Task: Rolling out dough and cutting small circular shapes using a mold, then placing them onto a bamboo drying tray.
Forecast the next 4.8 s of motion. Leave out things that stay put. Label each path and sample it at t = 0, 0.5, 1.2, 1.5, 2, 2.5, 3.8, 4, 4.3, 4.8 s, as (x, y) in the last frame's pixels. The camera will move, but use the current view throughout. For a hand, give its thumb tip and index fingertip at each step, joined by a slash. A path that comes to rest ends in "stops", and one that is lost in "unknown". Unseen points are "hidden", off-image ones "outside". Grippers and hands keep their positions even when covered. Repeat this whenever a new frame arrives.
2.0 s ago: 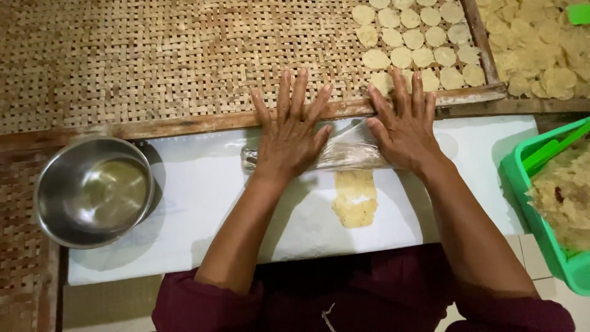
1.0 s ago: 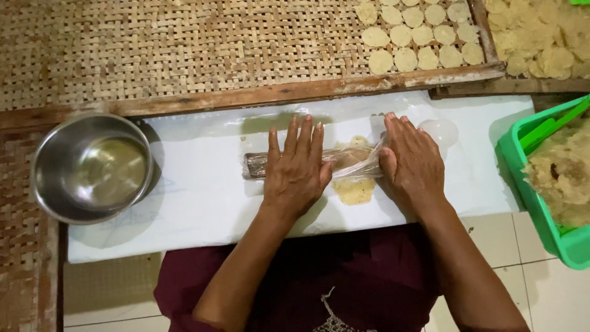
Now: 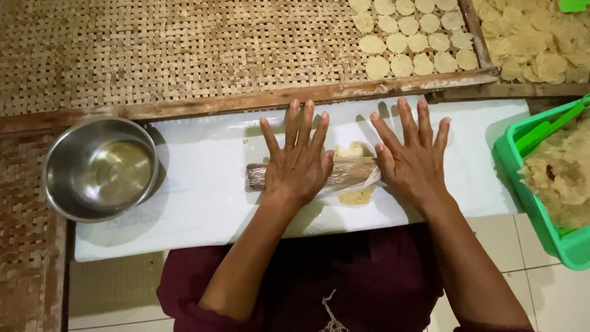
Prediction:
plastic-wrapped wooden rolling pin: (332, 174) (336, 198) (334, 189) (336, 206) (339, 209) (338, 186) (336, 175) (337, 188) (344, 205) (338, 157)
left hand: (329, 152)/(323, 117) (335, 197)/(330, 162) (337, 188)/(324, 152) (326, 225)/(330, 193) (333, 225)/(339, 179) (348, 191)/(334, 152) (338, 168)/(327, 132) (341, 190)/(327, 156) (347, 238)/(334, 192) (340, 139)/(328, 105)
right hand: (379, 145)/(375, 115) (385, 194)/(393, 160) (380, 182)/(385, 149) (376, 221)/(392, 186) (407, 226)/(398, 190) (387, 185)/(385, 153) (383, 160)/(379, 131) (384, 185)/(385, 151) (387, 223)/(397, 186) (383, 125)/(375, 105)

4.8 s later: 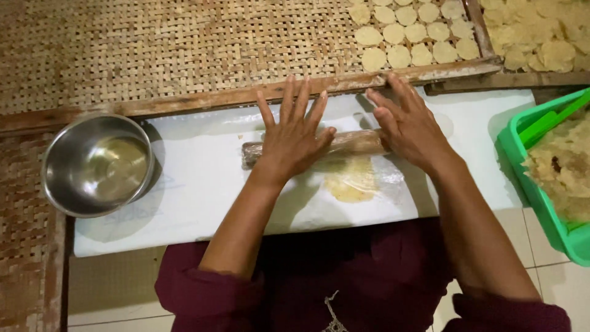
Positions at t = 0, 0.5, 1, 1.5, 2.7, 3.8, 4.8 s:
plastic-wrapped wooden rolling pin: (332, 147) (333, 174) (332, 187) (337, 212) (270, 156) (266, 156) (271, 158)
small clear plastic cup mold: (440, 127) (440, 127) (440, 127) (440, 127) (417, 165) (340, 169) (345, 166)
left hand: (333, 128)/(321, 95) (343, 193)/(328, 155) (337, 171)/(323, 134) (346, 213)/(331, 179) (276, 174)/(262, 138) (276, 174)/(255, 138) (281, 176)/(261, 141)
right hand: (376, 112)/(369, 92) (382, 178)/(386, 144) (378, 157)/(370, 127) (392, 197)/(396, 160) (416, 186)/(411, 150) (342, 186)/(323, 159) (351, 182)/(331, 167)

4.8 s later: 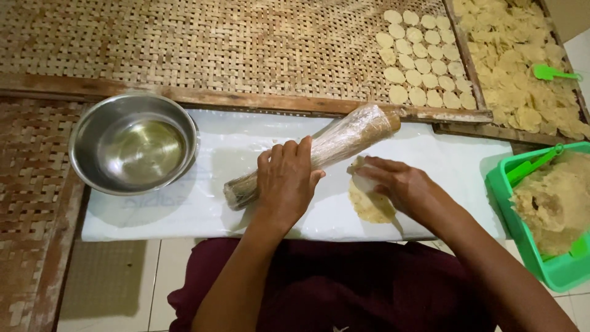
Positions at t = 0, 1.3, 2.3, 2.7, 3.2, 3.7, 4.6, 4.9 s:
plastic-wrapped wooden rolling pin: (313, 156) (310, 160) (310, 159) (310, 159) (308, 161) (298, 163) (301, 186) (301, 186)
small clear plastic cup mold: (368, 176) (431, 163) (423, 156) stops
small round dough disc: hidden (370, 179) (369, 180) (368, 170) (386, 164) (427, 85) (379, 29) (381, 30)
left hand: (319, 174)/(306, 139) (316, 179)/(305, 144) (317, 176)/(303, 143) (316, 177)/(302, 142) (315, 179)/(300, 145) (308, 180)/(295, 139) (286, 191)/(284, 178) (287, 194)/(283, 178)
right hand: (377, 188)/(361, 173) (436, 175)/(431, 144) (370, 182)/(373, 176) (378, 178)/(373, 166) (398, 161)/(394, 145) (436, 74)/(432, 70) (394, 25)/(389, 20) (399, 32)/(392, 22)

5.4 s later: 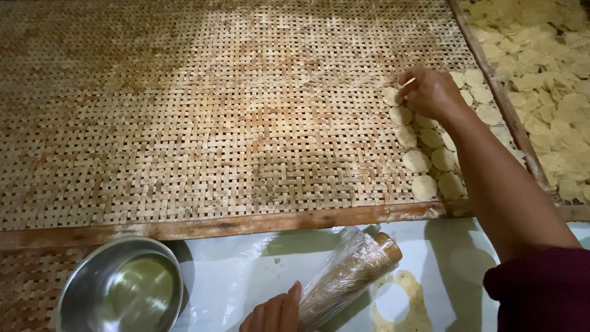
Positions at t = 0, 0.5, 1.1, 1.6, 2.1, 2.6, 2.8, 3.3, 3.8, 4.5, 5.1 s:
plastic-wrapped wooden rolling pin: (318, 302) (319, 301) (321, 303) (323, 304) (325, 305) (329, 308) (329, 307) (330, 308) (303, 321) (306, 323) outside
left hand: (298, 303)/(296, 289) (322, 323)/(298, 289) (325, 326)/(299, 291) (328, 328)/(302, 292) (329, 329)/(306, 295) outside/(307, 297) (332, 331)/(308, 296) outside/(309, 296) outside/(292, 296) outside/(293, 298) outside/(311, 307)
right hand: (419, 102)/(400, 86) (416, 95)/(400, 82) (418, 90)/(414, 76) (409, 85)/(403, 75) (409, 94)/(406, 82) (410, 91)/(405, 81) (411, 91)/(405, 81) (418, 90)/(408, 78) (502, 205)/(487, 186) (488, 331)/(485, 317) outside/(522, 319)

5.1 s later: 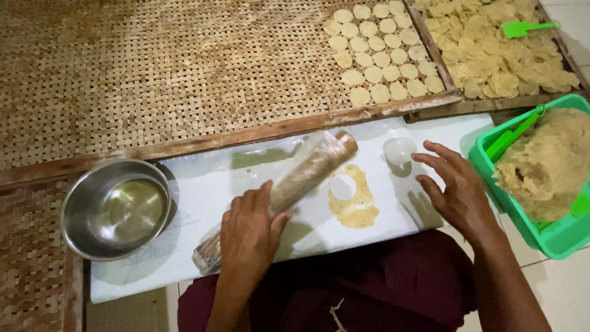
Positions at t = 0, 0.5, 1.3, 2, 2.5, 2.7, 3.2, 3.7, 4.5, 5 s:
plastic-wrapped wooden rolling pin: (276, 200) (339, 223) (345, 182) (342, 205) (340, 207) (343, 212) (335, 168) (340, 208) (252, 190) (251, 192)
small clear plastic cup mold: (399, 152) (399, 152) (399, 152) (399, 152) (399, 152) (399, 152) (399, 152) (399, 152) (398, 162) (361, 198)
left hand: (288, 216)/(268, 183) (340, 240)/(340, 204) (347, 161)/(344, 129) (348, 219)/(342, 189) (351, 224)/(342, 194) (360, 225)/(343, 188) (341, 132)/(331, 103) (363, 224)/(347, 188) (269, 198)/(248, 181) (269, 196)/(247, 180)
right hand: (419, 180)/(416, 158) (392, 238)/(377, 202) (378, 156)/(370, 131) (384, 190)/(378, 158) (396, 219)/(390, 184) (385, 227)/(383, 188) (370, 133)/(366, 108) (384, 210)/(385, 172) (400, 173)/(385, 149) (369, 215)/(353, 192)

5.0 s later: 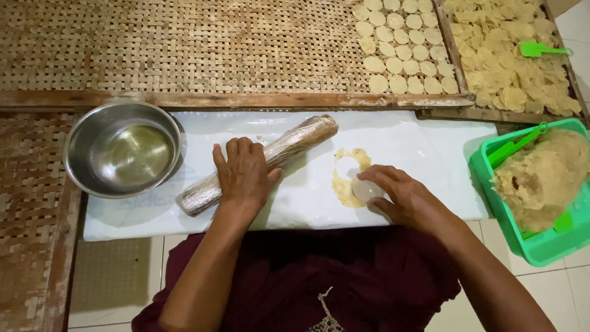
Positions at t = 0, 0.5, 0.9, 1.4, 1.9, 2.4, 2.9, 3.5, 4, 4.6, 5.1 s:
small clear plastic cup mold: (368, 188) (367, 187) (368, 187) (366, 189) (366, 190) (416, 167) (412, 171) stops
small round dough disc: hidden hidden hidden hidden hidden (366, 190) (366, 190) (364, 194) (370, 188) (392, 162) (400, 139)
left hand: (277, 172)/(258, 151) (277, 172)/(258, 152) (278, 172)/(257, 151) (279, 172)/(258, 153) (278, 172)/(258, 152) (279, 175)/(259, 154) (284, 173)/(259, 141) (289, 175)/(262, 141) (289, 172)/(264, 138) (295, 172)/(270, 138) (329, 160)/(337, 155)
right hand: (374, 205)/(362, 181) (376, 200)/(362, 179) (372, 202)/(361, 178) (372, 204)/(360, 175) (375, 208)/(362, 181) (416, 181)/(416, 149) (377, 202)/(376, 192) (366, 200)/(365, 193) (380, 188)/(374, 172) (411, 161)/(401, 142) (422, 138)/(413, 121)

